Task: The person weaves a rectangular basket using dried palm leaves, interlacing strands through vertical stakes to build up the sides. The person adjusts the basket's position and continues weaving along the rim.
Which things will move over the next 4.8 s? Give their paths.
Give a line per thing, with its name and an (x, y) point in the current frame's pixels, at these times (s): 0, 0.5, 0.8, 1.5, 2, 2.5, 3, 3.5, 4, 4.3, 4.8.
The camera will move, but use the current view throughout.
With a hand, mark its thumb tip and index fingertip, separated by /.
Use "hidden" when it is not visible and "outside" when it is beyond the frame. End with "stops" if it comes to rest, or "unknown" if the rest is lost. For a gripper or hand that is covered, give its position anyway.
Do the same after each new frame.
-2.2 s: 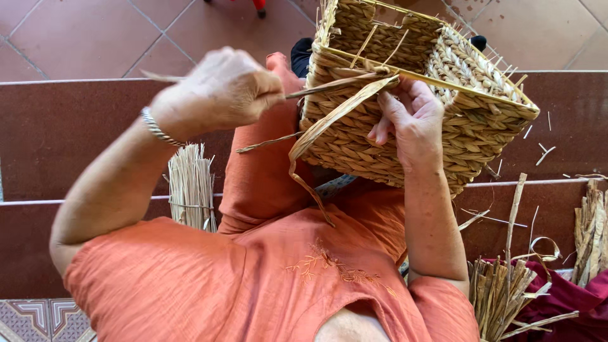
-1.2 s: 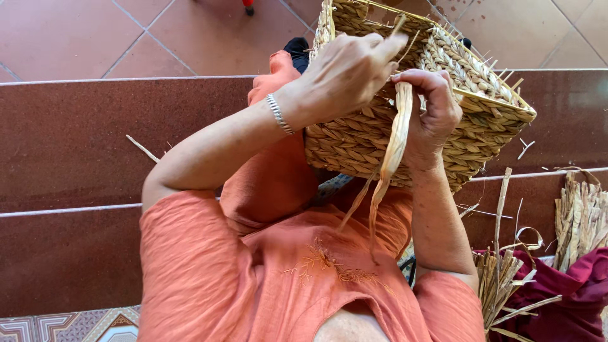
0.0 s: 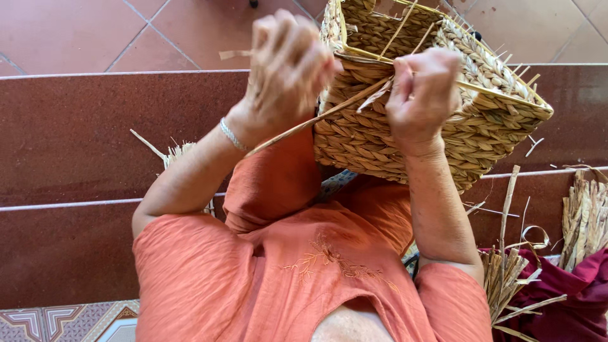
rectangular woven basket: (427, 100) (425, 96) (423, 92) (424, 95) (419, 132) (372, 125) (382, 119) (446, 112) (421, 77) (419, 69) (415, 75)
long flat dried leaf strand: (507, 204) (507, 204) (507, 204) (507, 204) (507, 204) (497, 222) (503, 204) (351, 146) outside (237, 42) (225, 48)
broad pale dried leaf strand: (237, 54) (237, 60) (280, 46) (353, 88) (310, 103) (266, 95) (265, 95) (327, 97) (299, 83) (281, 84) (249, 84)
dark dried leaf strand: (318, 118) (374, 62) (418, 18) (356, 56) (348, 82) (300, 74) (303, 72) (310, 65) (304, 45) (283, 39) (243, 28)
left hand: (341, 62)/(324, 57) (330, 64)/(346, 48) (374, 56)/(391, 19) (352, 59)/(358, 29) (317, 77)/(308, 83) (273, 67)/(264, 74) (279, 66)/(271, 71) (360, 126)/(374, 107) outside (372, 65)/(368, 49) (378, 74)/(378, 64)
right hand: (403, 53)/(408, 60) (385, 74)/(386, 67) (403, 65)/(408, 68) (381, 77)/(387, 78) (387, 108)/(406, 99) (487, 237)/(502, 228) (494, 220)/(495, 221) (358, 189)/(366, 182) (390, 66)/(398, 53) (386, 77)/(392, 72) (384, 84)/(386, 82)

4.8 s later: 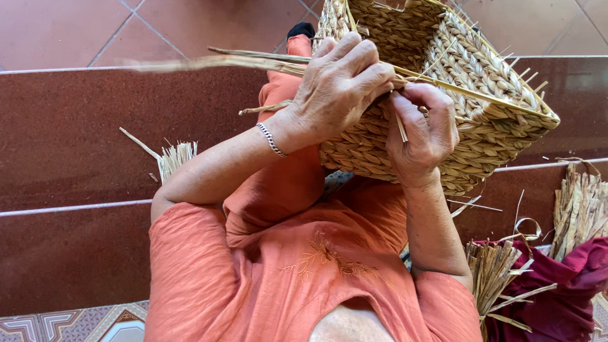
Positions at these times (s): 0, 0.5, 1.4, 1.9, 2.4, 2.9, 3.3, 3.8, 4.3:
rectangular woven basket: (432, 100) (433, 97) (426, 91) (422, 86) (425, 86) (420, 78) (410, 76) (410, 72) (411, 64)
long flat dried leaf strand: (233, 62) (221, 97) (305, 84) (330, 91) (203, 138) (225, 132) (213, 131) (261, 125) (269, 124)
dark dried leaf strand: (261, 54) (250, 68) (314, 60) (332, 70) (250, 70) (265, 67) (254, 58) (280, 73) (269, 71)
left hand: (388, 88)/(389, 78) (363, 115)/(363, 80) (316, 15)/outside (346, 26)/(349, 5) (365, 87)/(375, 68) (355, 99)/(361, 79) (340, 91)/(351, 72) (367, 58)/(376, 56) (360, 66)/(377, 66)
right hand: (393, 96)/(396, 95) (402, 66)/(428, 58) (371, 85)/(375, 77) (370, 87)/(382, 77) (378, 94)/(375, 86) (384, 89)/(380, 67) (378, 93)/(371, 62) (359, 89)/(368, 59) (362, 93)/(368, 62)

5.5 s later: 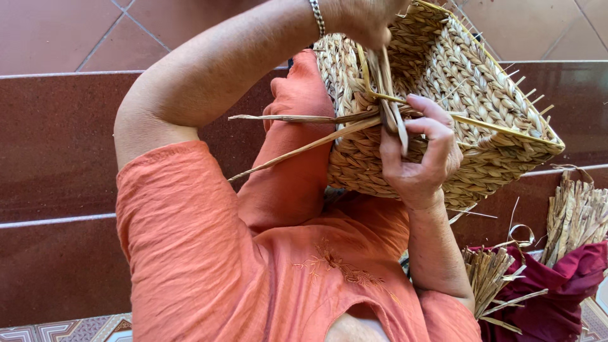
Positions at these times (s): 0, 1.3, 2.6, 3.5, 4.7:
rectangular woven basket: (437, 109) (437, 106) (434, 128) (418, 139) (428, 150)
long flat dried leaf strand: (299, 150) (300, 152) (344, 226) stops
dark dried leaf strand: (299, 119) (308, 118) (343, 204) stops
left hand: (377, 40)/(377, 35) (390, 37)/(393, 36) (390, 111)/(398, 123) (356, 162)/(363, 155) (374, 138)/(366, 130)
right hand: (387, 126)/(414, 122) (413, 117)/(433, 113) (458, 166)/(469, 152) (434, 194)/(445, 180) (431, 167)/(435, 156)

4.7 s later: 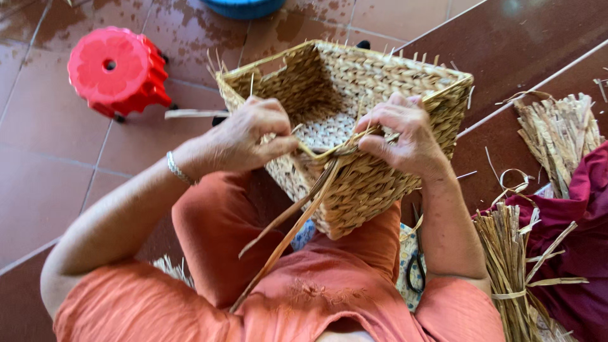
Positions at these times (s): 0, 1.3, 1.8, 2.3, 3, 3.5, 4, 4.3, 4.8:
rectangular woven basket: (347, 133) (359, 115) (361, 107) (338, 111) (282, 151) (279, 153) (279, 148) stops
long flat dried leaf strand: (285, 242) (285, 242) (405, 200) (464, 215) (424, 217) (422, 217) (425, 202) (429, 203) (429, 208)
dark dried leaf strand: (280, 219) (280, 219) (385, 174) (436, 169) (403, 192) (403, 192) (406, 175) (406, 179) (400, 183)
left hand: (293, 147)/(284, 145) (236, 203)/(234, 198) (252, 89)/(224, 82) (201, 86)/(201, 96) (195, 156)/(170, 157) (200, 166)/(174, 161) (202, 162)/(176, 159) (199, 165)/(174, 162) (198, 165)/(173, 161)
right hand: (358, 145)/(362, 135) (401, 95)/(404, 104) (505, 15)/(481, 55) (517, 2)/(464, 39) (414, 85)/(387, 88) (408, 91)/(378, 89) (396, 88)/(389, 81) (399, 123)/(401, 105) (399, 146)/(398, 132)

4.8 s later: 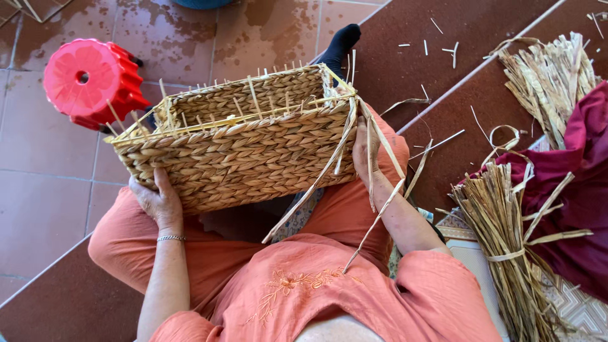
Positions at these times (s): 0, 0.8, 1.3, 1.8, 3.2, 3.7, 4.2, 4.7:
long flat dried leaf strand: (401, 179) (410, 172) (446, 159) (408, 110) (271, 133) (265, 134) (246, 136) hidden
dark dried leaf strand: (370, 157) (379, 156) (383, 142) hidden hidden hidden hidden hidden
left hand: (160, 168)/(139, 167) (301, 131)/(307, 122) (332, 126)/(339, 106) (335, 111)/(337, 101) (323, 125)/(322, 120) (345, 144)/(356, 127) (318, 106)/(314, 105) (328, 126)/(334, 107)
right hand: (363, 119)/(361, 104) (355, 107)/(360, 92) (360, 96)/(361, 87) (349, 88)/(343, 75) (353, 91)/(357, 95) (339, 78)/(339, 81) (336, 92)/(334, 87) (329, 91)/(325, 90)

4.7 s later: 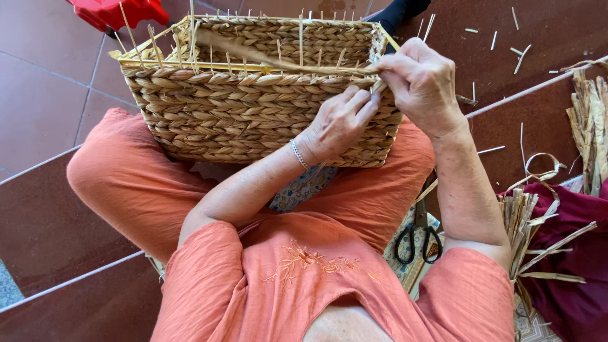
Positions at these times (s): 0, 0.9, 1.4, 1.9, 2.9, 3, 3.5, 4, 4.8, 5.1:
rectangular woven basket: (261, 93) (270, 103) (280, 117) (285, 114) (273, 92) (270, 92) (267, 94) stops
long tapered dried leaf strand: hidden hidden (509, 228) (505, 196) (26, 144) (101, 75) (253, 94) (244, 100) (243, 105) (250, 130)
left hand: (365, 108)/(379, 89) (316, 92)/(304, 101) (297, 93)/(286, 103) (304, 102)/(298, 99) (78, 35)/(86, 22) (230, 56)/(247, 51) (376, 88)/(382, 69) (346, 113)/(358, 99) (359, 76)/(353, 73) (355, 105)/(359, 99)
right hand: (381, 68)/(377, 66) (368, 88)/(385, 75) (508, 221)/(506, 220) (507, 204)/(508, 204) (387, 67)/(389, 68) (388, 66)/(391, 73) (388, 76)/(390, 80) (375, 60)/(372, 62) (378, 76)/(380, 75) (371, 71)/(370, 67)

